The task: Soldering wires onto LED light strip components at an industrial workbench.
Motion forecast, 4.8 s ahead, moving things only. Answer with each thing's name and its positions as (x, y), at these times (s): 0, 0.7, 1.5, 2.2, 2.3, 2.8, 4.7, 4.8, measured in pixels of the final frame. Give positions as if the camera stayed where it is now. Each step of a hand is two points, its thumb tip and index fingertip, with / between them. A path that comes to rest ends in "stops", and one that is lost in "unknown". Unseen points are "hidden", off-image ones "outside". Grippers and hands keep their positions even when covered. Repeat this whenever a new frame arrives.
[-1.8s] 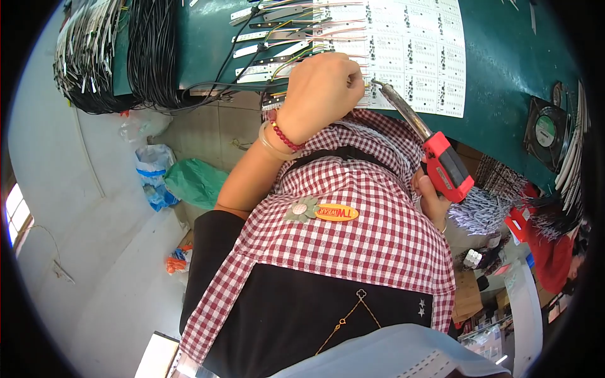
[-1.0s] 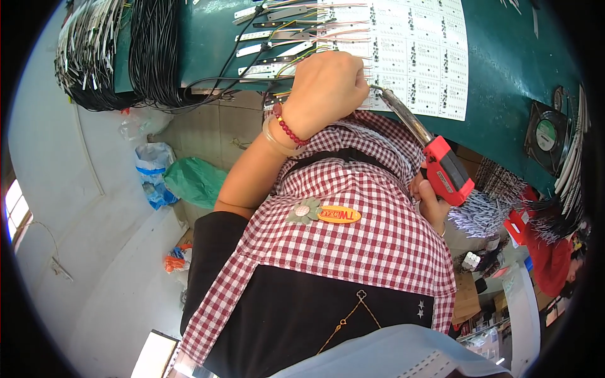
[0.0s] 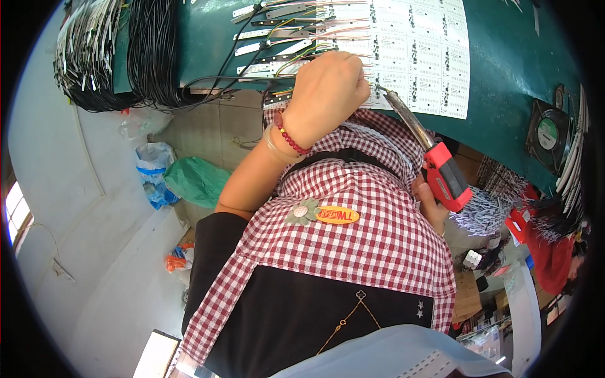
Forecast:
red soldering gun: (441, 167) (449, 170) (494, 158) (503, 140) (505, 135) (482, 101) (469, 100) (469, 97)
black cable with colored leads: hidden hidden (149, 66) (154, 101) (168, 121) (245, 126) (247, 113) (248, 113)
left hand: (358, 79)/(351, 80) (361, 83)/(352, 84) outside unknown
right hand: (417, 186)/(419, 178) (423, 186)/(425, 172) (472, 174)/(474, 149) (482, 157)/(479, 149) (484, 154)/(480, 146) (448, 126)/(458, 115) (440, 124)/(454, 118) (442, 124)/(454, 118)

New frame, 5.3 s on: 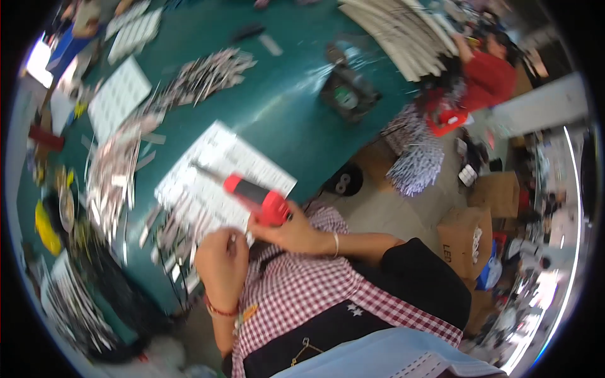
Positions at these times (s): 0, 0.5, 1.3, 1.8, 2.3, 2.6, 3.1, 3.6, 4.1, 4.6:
red soldering gun: (252, 196) (306, 176) (303, 200) (302, 204) (303, 204) (307, 200) stops
black cable with colored leads: (180, 298) (147, 280) (147, 283) stops
left hand: (239, 236)/(234, 238) (208, 216)/(206, 218) (215, 223)/(214, 225) (214, 221)/(214, 224) (214, 220)/(213, 224) (214, 221)/(213, 224) (216, 221)/(215, 225) (217, 221)/(215, 225) stops
right hand: (253, 229)/(253, 214) (305, 202)/(297, 184) (307, 225)/(304, 217) (305, 228)/(304, 223) (306, 227)/(304, 221) (309, 225)/(307, 220) (309, 229)/(305, 222) (309, 227)/(307, 222) (312, 229)/(308, 219) (307, 227)/(301, 212)

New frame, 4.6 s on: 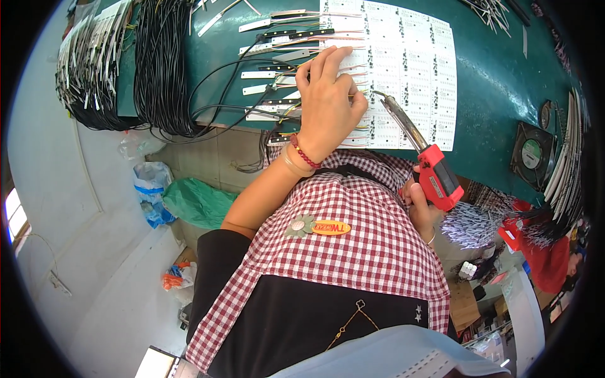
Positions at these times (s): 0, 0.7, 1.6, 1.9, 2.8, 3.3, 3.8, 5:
red soldering gun: (434, 169) (482, 145) (488, 148) (453, 115) (435, 100) (457, 110) (436, 108) (423, 107)
black cable with colored leads: hidden hidden (178, 71) (239, 93) (236, 93) (225, 89) (230, 96) (221, 100)
left hand: (356, 96)/(350, 96) (291, 21)/(282, 17) outside (379, 121)/(376, 123) (365, 123)/(371, 121) (348, 104)/(348, 107) (370, 118)/(366, 120) (368, 122)/(366, 123)
right hand: (412, 184)/(417, 166) (466, 153)/(462, 132) (475, 154)/(470, 128) (418, 138)/(420, 115) (395, 130)/(401, 124) (411, 123)/(418, 111) (389, 130)/(398, 118) (382, 131)/(399, 118)

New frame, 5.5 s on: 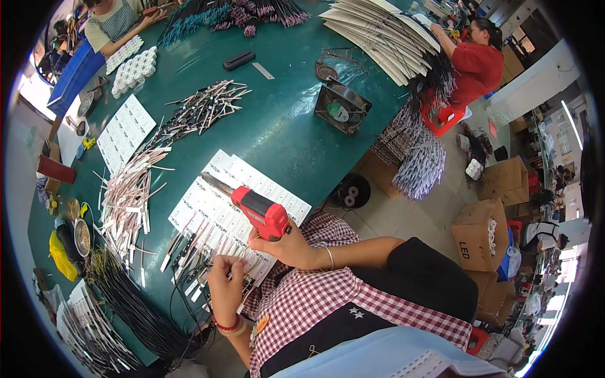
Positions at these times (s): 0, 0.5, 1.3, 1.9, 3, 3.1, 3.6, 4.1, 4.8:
red soldering gun: (257, 209) (263, 203) (258, 210) (268, 199) (271, 204) (278, 202) (287, 185) (293, 207) (294, 209)
black cable with colored leads: (173, 307) (172, 307) (174, 308) (174, 310) (170, 314) (169, 314) (188, 318) (194, 321) (194, 323)
left hand: (237, 263)/(238, 264) (238, 272)/(239, 272) (245, 254)/(243, 253) (249, 248)/(250, 250) (251, 247)/(249, 248) (254, 245)/(252, 245) (217, 247)/(217, 250) (221, 238)/(219, 243) unknown
right hand: (251, 244)/(254, 229) (251, 244)/(253, 237) (254, 244)/(254, 233) (257, 237)/(258, 227) (262, 240)/(261, 232) (266, 240)/(265, 232) (280, 218)/(275, 198) (297, 230)/(291, 220) (299, 232)/(299, 229)

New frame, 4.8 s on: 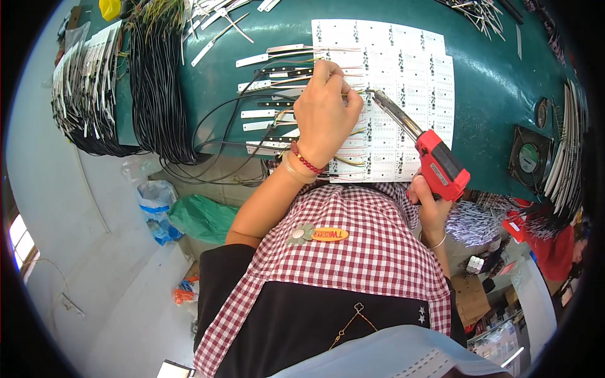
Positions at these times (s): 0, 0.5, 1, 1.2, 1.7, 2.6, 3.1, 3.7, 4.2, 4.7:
red soldering gun: (436, 159) (444, 163) (435, 166) (433, 166) (438, 166) (441, 169) (434, 164) (463, 160) (479, 148) (492, 154)
right hand: (417, 179)/(417, 174) (421, 180)/(425, 163) (415, 184)/(417, 172) (413, 184)/(411, 185) (416, 182)/(420, 165) (414, 183)/(418, 168) (412, 181)/(415, 173) (445, 174)/(444, 154) (471, 163)/(463, 141) (484, 171)/(476, 148)

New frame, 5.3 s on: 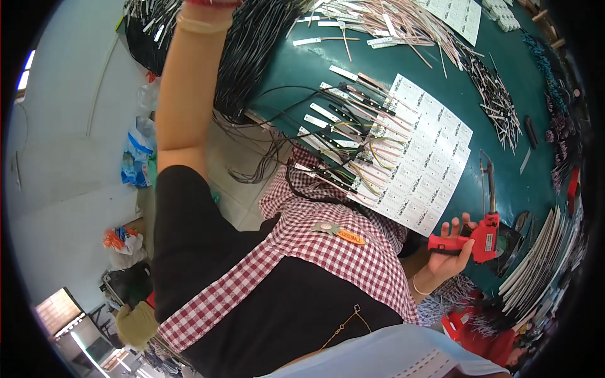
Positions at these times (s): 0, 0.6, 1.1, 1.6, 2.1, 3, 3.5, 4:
red soldering gun: (483, 233) (472, 226) (457, 197) (448, 190) (452, 193) (465, 194) (453, 194) (449, 196)
black cable with colored leads: (227, 85) (218, 93) (231, 92) (260, 102) stops
left hand: outside (408, 118)/(404, 121) (403, 112)/(397, 110) stops
right hand: (471, 242)/(472, 223) (459, 234)/(456, 218) (439, 206)/(440, 194) (430, 201)/(432, 195) (433, 203)/(435, 195) (450, 205)/(448, 192) (437, 204)/(436, 196) (432, 205)/(431, 199)

